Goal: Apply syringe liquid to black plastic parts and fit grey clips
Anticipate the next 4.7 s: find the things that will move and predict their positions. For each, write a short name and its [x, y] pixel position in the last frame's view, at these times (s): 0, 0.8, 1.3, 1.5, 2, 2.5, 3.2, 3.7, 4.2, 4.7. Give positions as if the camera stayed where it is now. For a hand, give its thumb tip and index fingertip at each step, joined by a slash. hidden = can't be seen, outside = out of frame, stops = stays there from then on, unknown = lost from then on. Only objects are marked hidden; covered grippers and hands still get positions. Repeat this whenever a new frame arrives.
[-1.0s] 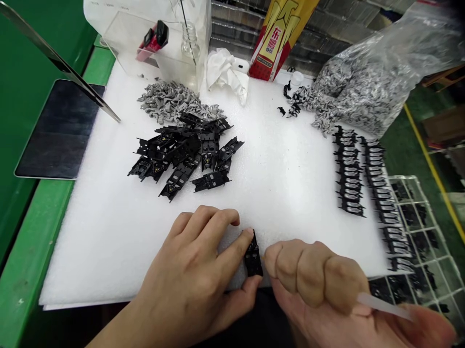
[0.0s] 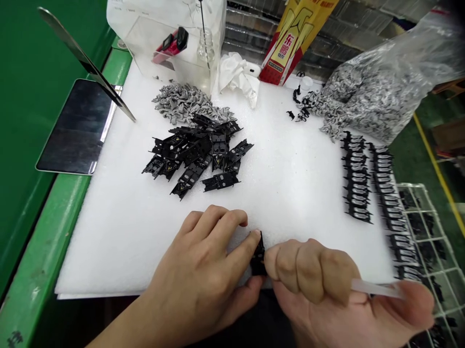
syringe with orange needle tip: [331, 278] [329, 285] [328, 283] [330, 283] [331, 287] [335, 291] [333, 294] [334, 294] [322, 221] [311, 153]
left hand: [255, 270]/[260, 236] [254, 267]/[261, 236] [254, 269]/[260, 236] [255, 269]/[261, 236] [255, 267]/[259, 237] [255, 267]/[259, 237] [258, 272]/[259, 236] [258, 272]/[260, 238] [261, 275]/[250, 244] [244, 236]/[242, 241]
right hand: outside/[346, 304] [431, 297]/[344, 309] [438, 298]/[345, 310] [434, 288]/[346, 309] [431, 300]/[347, 313] [457, 316]/[351, 320] [448, 307]/[347, 320] outside/[350, 332] unknown

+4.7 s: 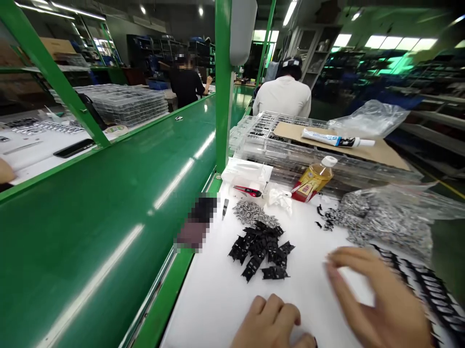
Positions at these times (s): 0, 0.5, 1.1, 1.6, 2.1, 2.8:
syringe with orange needle tip: [349, 263] [348, 251] stops
black plastic part: hidden hidden hidden hidden [312, 346] outside
small grey clip: hidden hidden hidden hidden [269, 220] [327, 305]
right hand: [330, 270]/[329, 258] [298, 274]/[295, 282] [279, 218]/[283, 214] [273, 221]/[276, 215] [266, 218]/[269, 212] [335, 309]/[323, 299]

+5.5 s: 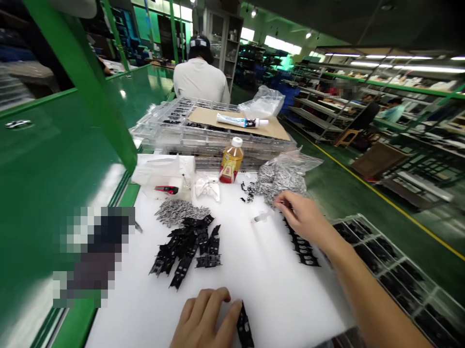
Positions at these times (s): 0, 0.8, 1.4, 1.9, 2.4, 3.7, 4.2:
black plastic part: hidden [249, 333] [252, 330] [250, 331] [252, 333] [246, 319] [247, 319]
small grey clip: hidden hidden [250, 331] [249, 332] [249, 334] [245, 316] [246, 317]
small grey clip: [275, 203] [258, 301] [264, 304] [250, 330] [254, 331] [248, 324] [248, 324]
right hand: [278, 208]/[278, 208] [268, 312]/[259, 302] [268, 308]/[265, 308] [257, 332]/[245, 341] [267, 320]/[257, 311] [266, 325]/[247, 312] [268, 325]/[249, 314]

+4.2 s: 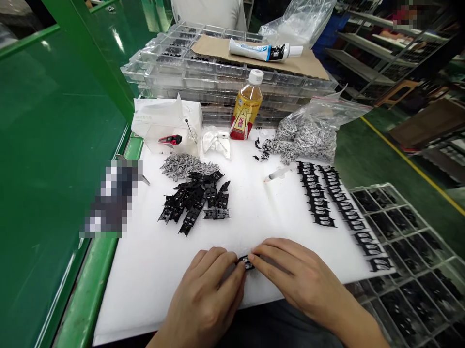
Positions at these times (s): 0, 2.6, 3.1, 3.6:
black plastic part: [246, 262] [319, 226] stops
small grey clip: [246, 260] [319, 224] stops
small grey clip: [248, 266] [320, 228] stops
right hand: [267, 268]/[249, 258] [350, 232]/[340, 224] [396, 261]/[399, 257] [357, 246]/[352, 241]

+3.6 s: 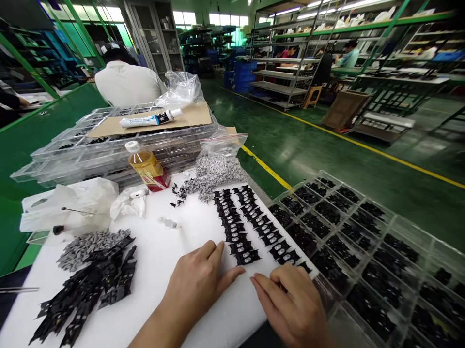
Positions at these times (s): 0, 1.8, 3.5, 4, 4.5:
syringe with orange needle tip: [169, 222] [169, 222] [213, 279] [184, 303] [181, 311]
black plastic part: hidden [62, 339] [145, 347] outside [149, 347]
left hand: [239, 267]/[228, 250] outside outside/[145, 327] outside/[154, 329] outside/[154, 329]
right hand: [262, 278]/[254, 276] [173, 276]/[189, 233] [206, 288]/[213, 277] [199, 290]/[188, 315] [200, 279]/[194, 325]

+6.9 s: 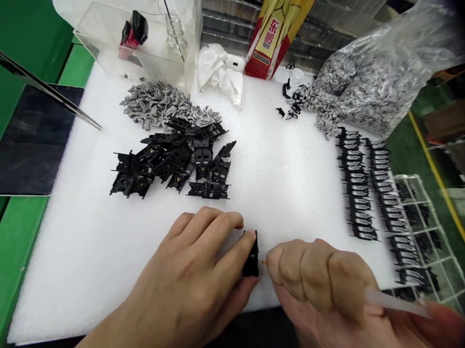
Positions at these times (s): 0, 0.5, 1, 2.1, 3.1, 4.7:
syringe with orange needle tip: [341, 288] [341, 293] [348, 297] hidden [329, 287] [338, 302]
left hand: [248, 263]/[256, 241] [247, 265]/[256, 241] [253, 272]/[257, 239] stops
right hand: [435, 297]/[357, 321] [456, 324]/[360, 331] [452, 329]/[355, 333] unknown

